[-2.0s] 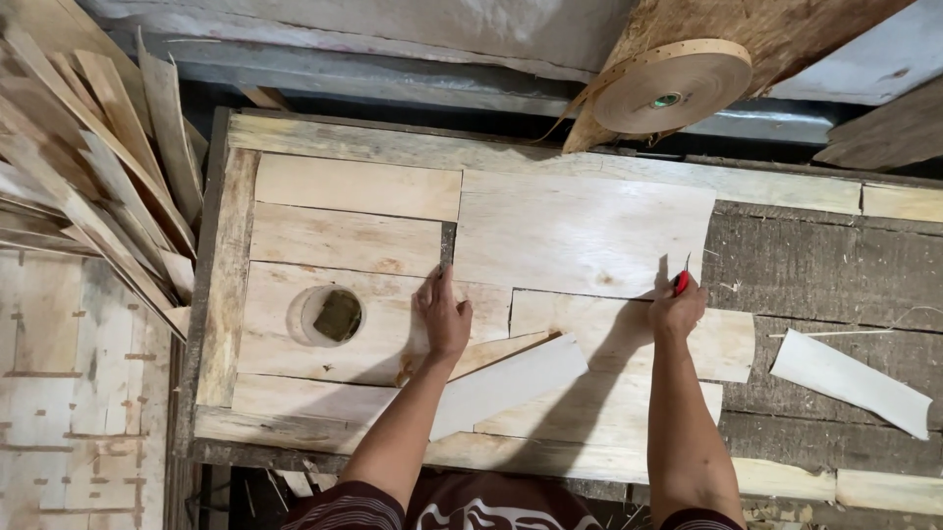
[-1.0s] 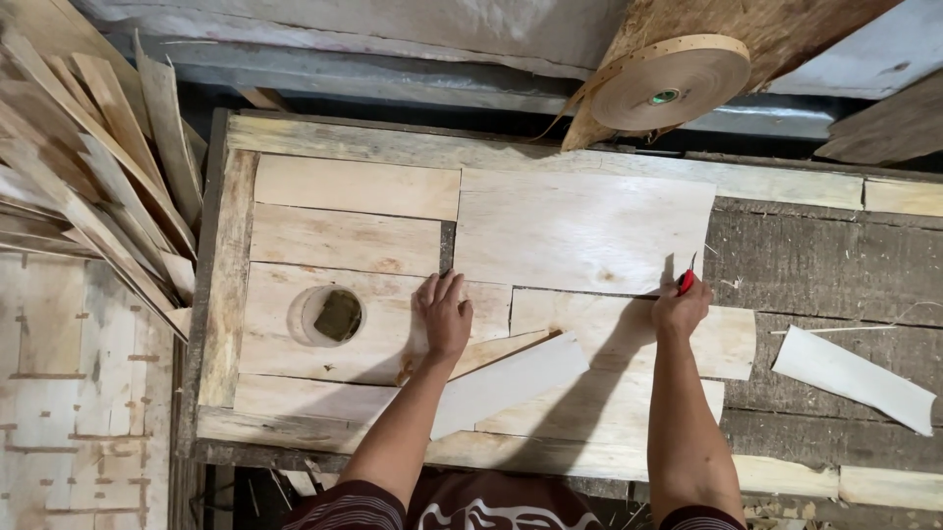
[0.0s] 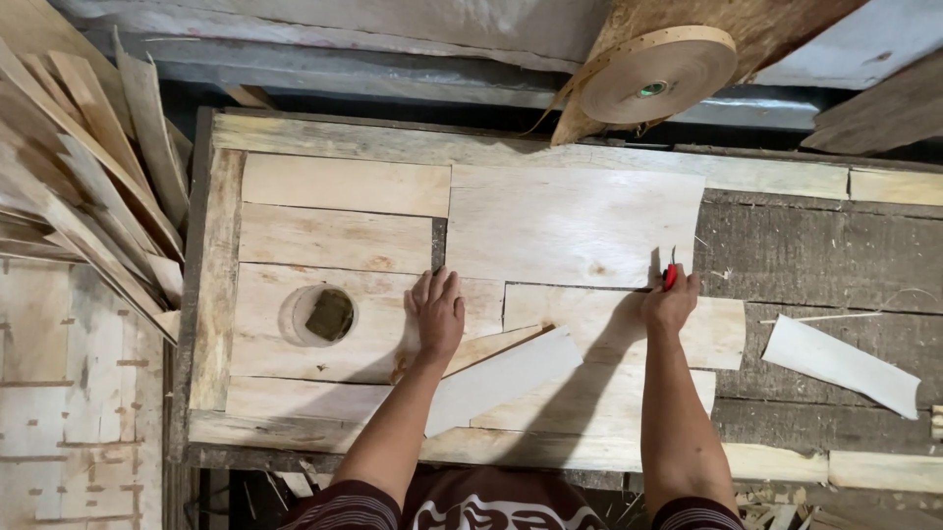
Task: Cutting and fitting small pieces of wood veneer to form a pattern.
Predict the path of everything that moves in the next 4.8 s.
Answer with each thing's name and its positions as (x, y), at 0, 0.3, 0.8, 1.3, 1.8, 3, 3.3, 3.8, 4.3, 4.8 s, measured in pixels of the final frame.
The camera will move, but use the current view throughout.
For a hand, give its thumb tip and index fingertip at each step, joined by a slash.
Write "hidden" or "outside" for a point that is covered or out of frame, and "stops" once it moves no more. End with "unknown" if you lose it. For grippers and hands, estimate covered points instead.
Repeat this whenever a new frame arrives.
red utility knife: (670, 274) (674, 275) (668, 273) (665, 275) (662, 276) (629, 255) (568, 244) (495, 223) (478, 218) (475, 224)
left hand: (461, 300)/(454, 274) (461, 299)/(455, 273) (462, 299)/(455, 272) (461, 300)/(450, 269) (493, 267)/(477, 228) stops
right hand: (661, 282)/(677, 268) (667, 277)/(676, 271) (660, 279)/(677, 267) (656, 282)/(680, 266) (655, 282)/(680, 264) (620, 254)/(635, 235) (562, 250)/(577, 231) (504, 233)/(498, 211) (491, 226)/(481, 205) (490, 230)/(477, 212)

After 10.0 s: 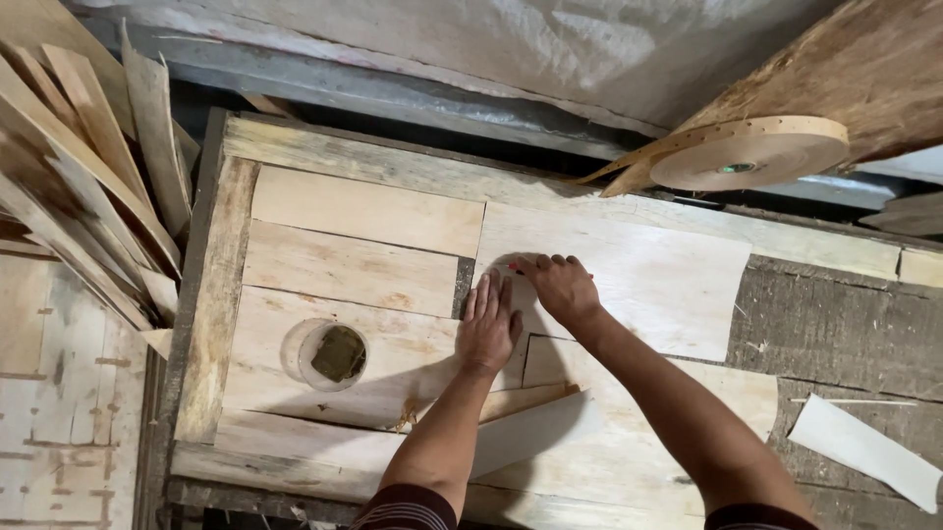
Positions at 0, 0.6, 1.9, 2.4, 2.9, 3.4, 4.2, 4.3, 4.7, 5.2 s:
red utility knife: (514, 266) (560, 281) (604, 308) (572, 294) (548, 280) (543, 271) (539, 269) stops
wide pale veneer sheet: (610, 280) (611, 284) (656, 309) (654, 310) (651, 307) stops
left hand: (521, 312)/(505, 277) (524, 313)/(508, 279) (534, 315)/(528, 294) (517, 291)/(524, 265) (515, 297)/(523, 263) (510, 310)/(522, 262) (509, 306)/(524, 260) (508, 305)/(524, 260) (508, 307)/(522, 262) (499, 306)/(521, 264)
right hand: (543, 283)/(523, 257) (570, 299)/(568, 272) (611, 319)/(609, 299) (574, 308)/(579, 284) (550, 297)/(559, 270) (534, 289)/(558, 262) (532, 290)/(557, 260) (532, 289)/(556, 261) (534, 293)/(531, 267) (537, 294)/(529, 263)

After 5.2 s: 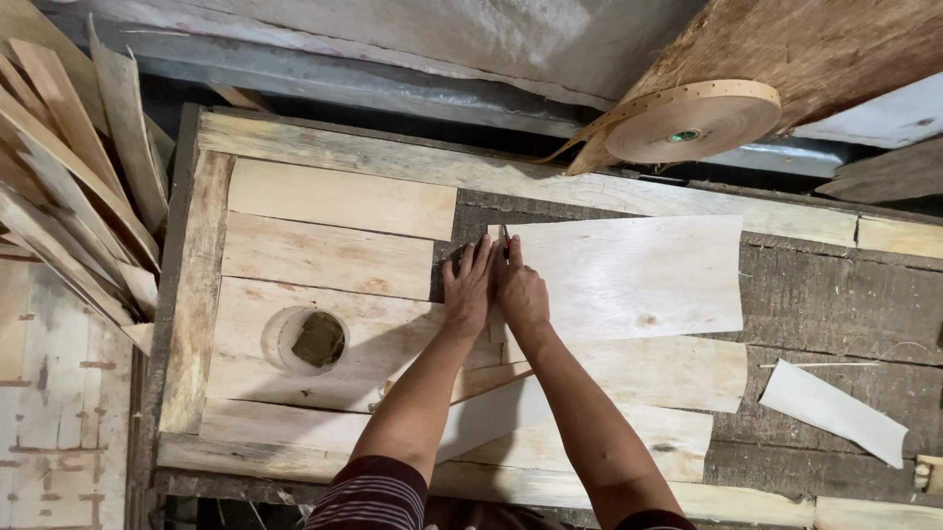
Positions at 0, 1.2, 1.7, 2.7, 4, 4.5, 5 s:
red utility knife: (505, 246) (503, 252) (503, 253) (505, 259) (506, 267) (505, 275) (505, 282)
right hand: (510, 269)/(501, 240) (510, 277)/(500, 243) (508, 279)/(499, 244) (500, 282)/(500, 250) (501, 287)/(522, 258) (503, 300)/(520, 267) (510, 309)/(521, 272)

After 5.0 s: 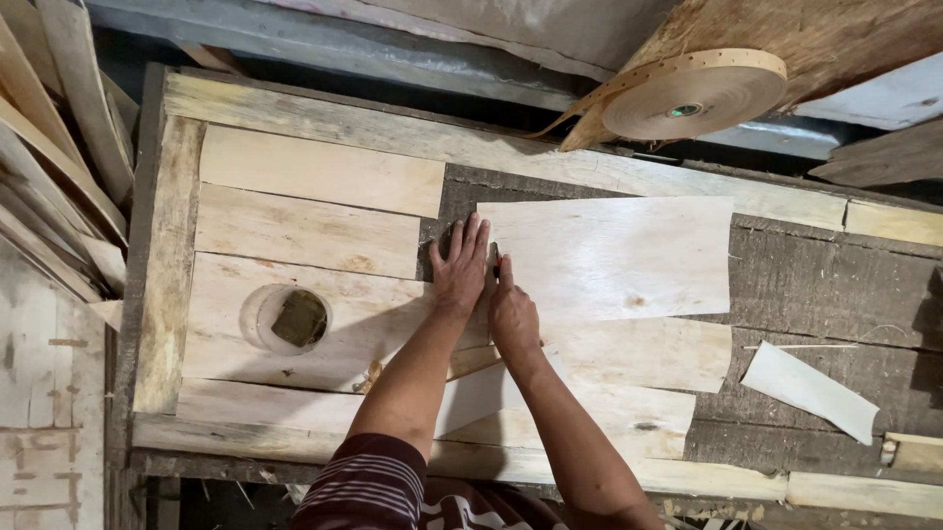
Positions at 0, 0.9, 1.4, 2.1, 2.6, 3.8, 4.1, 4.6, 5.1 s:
red utility knife: (497, 265) (498, 279) (499, 281) (521, 279) (517, 269) (505, 213) (504, 212) (500, 215) (499, 221)
left hand: (482, 260)/(485, 222) (485, 260)/(483, 221) (485, 260)/(484, 220) (470, 255)/(481, 222) (475, 254)/(486, 224) (465, 257)/(489, 203) (500, 253)/(489, 200) (501, 244)/(489, 202) (502, 246)/(489, 199)
right hand: (502, 293)/(513, 255) (503, 308)/(513, 269) (505, 307)/(515, 271) (514, 306)/(535, 267) (499, 311)/(530, 256) (493, 236)/(523, 203) (497, 232)/(521, 202) (495, 235)/(516, 203) (494, 246)/(511, 219)

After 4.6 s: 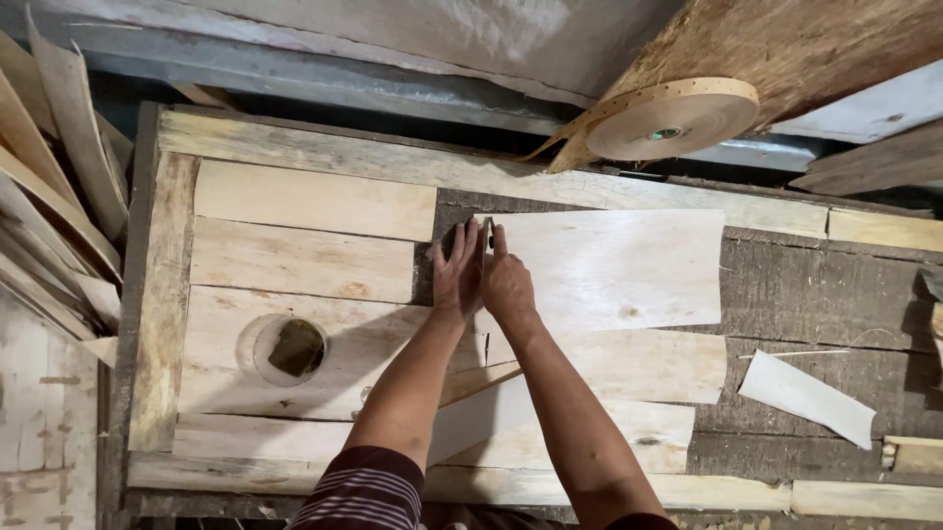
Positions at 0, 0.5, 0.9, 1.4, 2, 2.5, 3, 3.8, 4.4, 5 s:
red utility knife: (491, 238) (490, 244) (492, 253) (494, 256) (492, 257) (494, 263) (493, 274) (496, 275) (495, 285) (495, 285)
left hand: (493, 267)/(480, 226) (494, 269)/(479, 224) (489, 268)/(481, 225) (481, 270)/(480, 225) (474, 287)/(485, 243) (472, 284)/(488, 242) (477, 280)/(487, 243) (472, 288)/(488, 249) (470, 286)/(488, 248) (465, 298)/(486, 265)
right hand: (486, 259)/(506, 226) (486, 269)/(502, 242) (487, 276)/(503, 246) (492, 280)/(507, 247) (492, 282)/(494, 248) (489, 294)/(503, 253) (489, 304)/(497, 265) (494, 304)/(508, 263) (494, 310)/(509, 273) (495, 313)/(510, 276)

